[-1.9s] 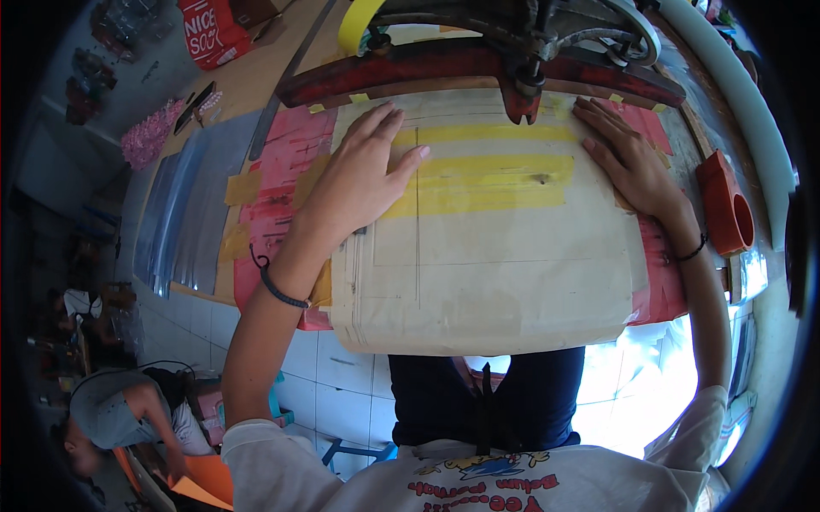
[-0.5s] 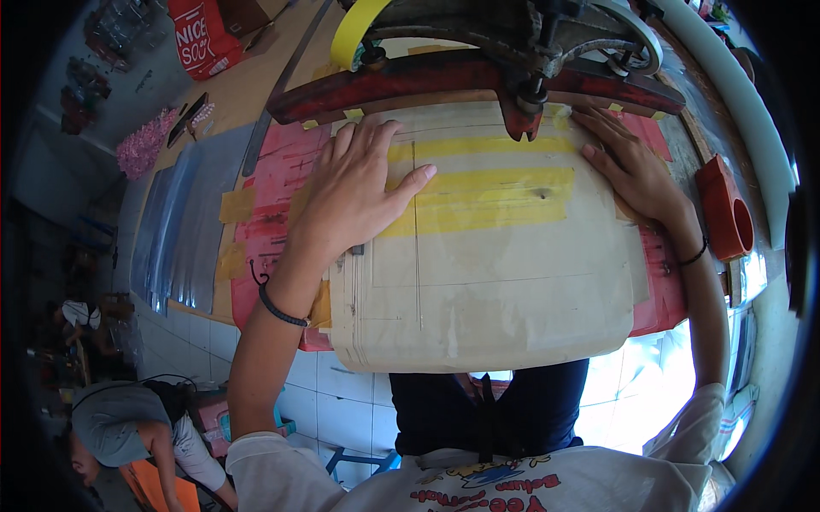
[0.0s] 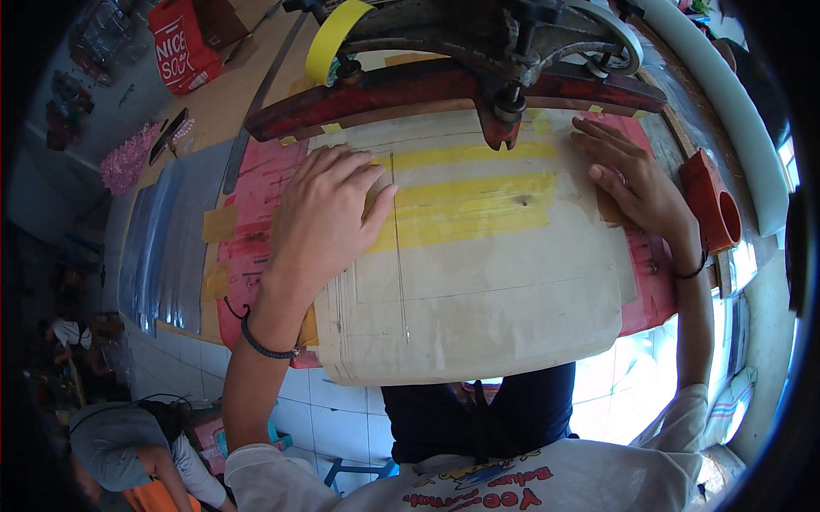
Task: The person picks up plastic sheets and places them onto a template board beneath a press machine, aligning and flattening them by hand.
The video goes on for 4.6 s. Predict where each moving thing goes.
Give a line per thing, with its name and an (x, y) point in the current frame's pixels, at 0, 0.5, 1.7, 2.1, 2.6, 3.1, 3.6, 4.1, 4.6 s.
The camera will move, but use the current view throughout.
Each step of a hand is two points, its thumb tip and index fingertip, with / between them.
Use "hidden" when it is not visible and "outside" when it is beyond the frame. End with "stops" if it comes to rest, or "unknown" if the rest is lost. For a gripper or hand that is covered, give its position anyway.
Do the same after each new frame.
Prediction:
left hand: (387, 187)/(375, 169) (405, 212)/(401, 198) (403, 229)/(399, 193) (414, 236)/(403, 188) (408, 240)/(407, 179) (406, 238)/(404, 179) (342, 180)/(349, 168) (330, 261)/(334, 231) (362, 338)/(358, 311)
right hand: (591, 168)/(579, 136) (594, 179)/(584, 158) (591, 200)/(580, 170) (592, 201)/(581, 174) (590, 202)/(581, 176) (586, 199)/(577, 175) (587, 192)/(582, 174) (628, 244)/(623, 229) (659, 242)/(650, 236)

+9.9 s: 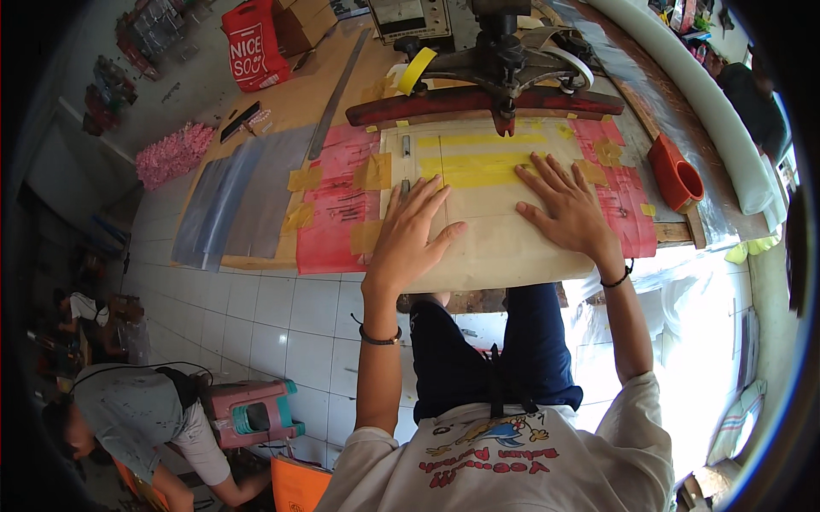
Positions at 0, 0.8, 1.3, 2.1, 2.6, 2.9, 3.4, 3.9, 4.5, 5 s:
clear plastic sheet: (492, 207) (492, 220) (496, 245) (518, 242) (519, 226) (516, 224) (534, 225) (582, 332) (587, 342) (582, 340)
left hand: (461, 227)/(444, 187) (468, 235)/(445, 192) (475, 229)/(454, 189) (435, 177)/(435, 153) (367, 161)/(380, 158) (372, 157)/(391, 155) (446, 167)/(451, 167) (628, 384)/(638, 369) (524, 236)/(518, 193) (521, 233)/(516, 191)
right hand: (521, 205)/(523, 166) (554, 240)/(557, 200) (592, 220)/(603, 189) (629, 204)/(629, 200) (634, 166)/(626, 163) (638, 152)/(632, 154) (648, 171)/(644, 183) (622, 358)/(617, 347) (618, 345)/(617, 341) (610, 332)/(611, 332)

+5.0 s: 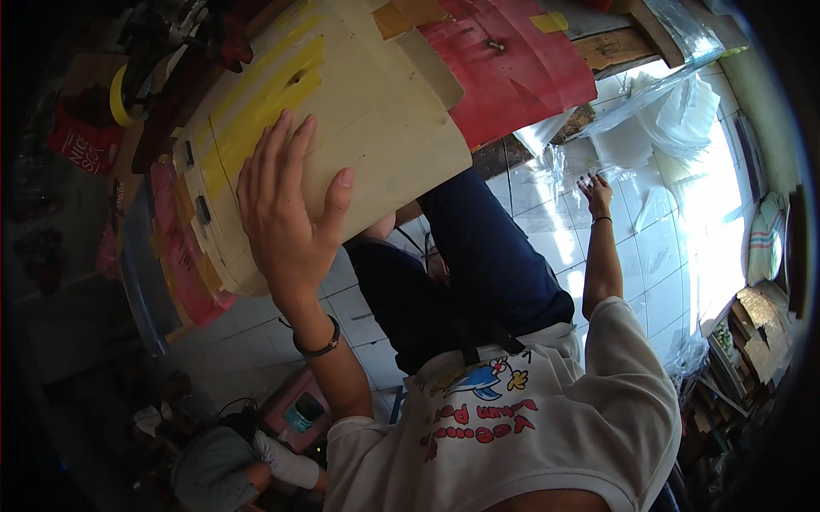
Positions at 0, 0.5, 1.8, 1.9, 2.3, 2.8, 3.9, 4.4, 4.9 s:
clear plastic sheet: hidden hidden hidden hidden hidden (141, 283) (105, 299) (45, 310) (374, 258)
left hand: (344, 171)/(309, 119) (352, 175)/(309, 125) (181, 255)/(160, 258) (182, 252)/(161, 257) (192, 224)/(168, 219) (174, 234)/(154, 234) (95, 333)/(96, 337) (107, 303)/(105, 299) (477, 201)/(451, 149)
right hand: (593, 174)/(594, 173) (580, 168)/(582, 166) (566, 151)/(557, 148) (566, 150)/(556, 146) (416, 92)/(396, 47) (424, 74)/(406, 27) (419, 90)/(404, 46) (421, 85)/(416, 45) (450, 144)/(442, 55)

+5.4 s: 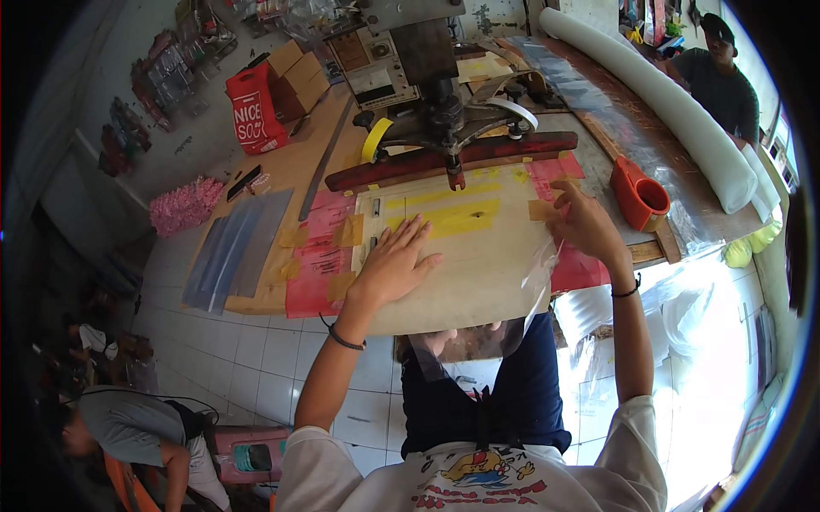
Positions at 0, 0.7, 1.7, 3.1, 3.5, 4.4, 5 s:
clear plastic sheet: (474, 288) (465, 256) (450, 252) stops
left hand: (438, 257)/(423, 224) (430, 232)/(426, 199) (421, 235)/(402, 189) (393, 240)/(380, 197) (391, 244)/(381, 197) stops
right hand: (554, 222)/(554, 192) (526, 224)/(517, 198) (518, 201)/(512, 174) (532, 204)/(522, 191) (531, 213)/(524, 190) (529, 238)/(520, 198) (531, 235)/(524, 194)

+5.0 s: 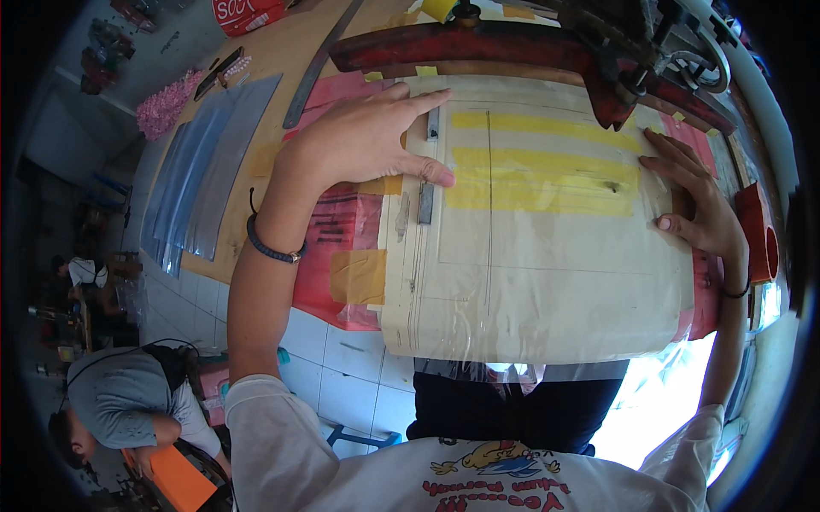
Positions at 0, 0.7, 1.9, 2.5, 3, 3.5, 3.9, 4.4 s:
right hand: (653, 233)/(648, 160) (655, 235)/(646, 159) (655, 194)/(647, 148) unknown

